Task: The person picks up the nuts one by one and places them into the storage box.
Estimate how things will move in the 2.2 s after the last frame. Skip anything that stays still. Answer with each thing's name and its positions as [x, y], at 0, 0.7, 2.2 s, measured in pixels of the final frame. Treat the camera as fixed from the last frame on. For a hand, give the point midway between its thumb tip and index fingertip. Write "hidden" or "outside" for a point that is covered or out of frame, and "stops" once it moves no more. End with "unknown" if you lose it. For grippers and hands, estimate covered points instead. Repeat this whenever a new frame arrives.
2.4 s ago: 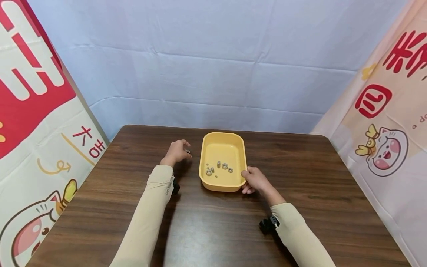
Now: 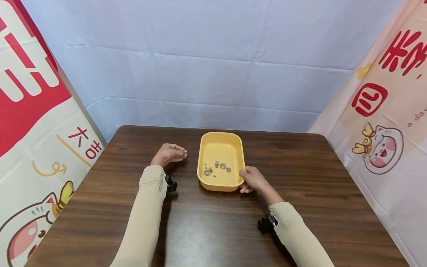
silver hex nut: [185, 152] [196, 155] hidden
left hand: [191, 153] [201, 155] unknown

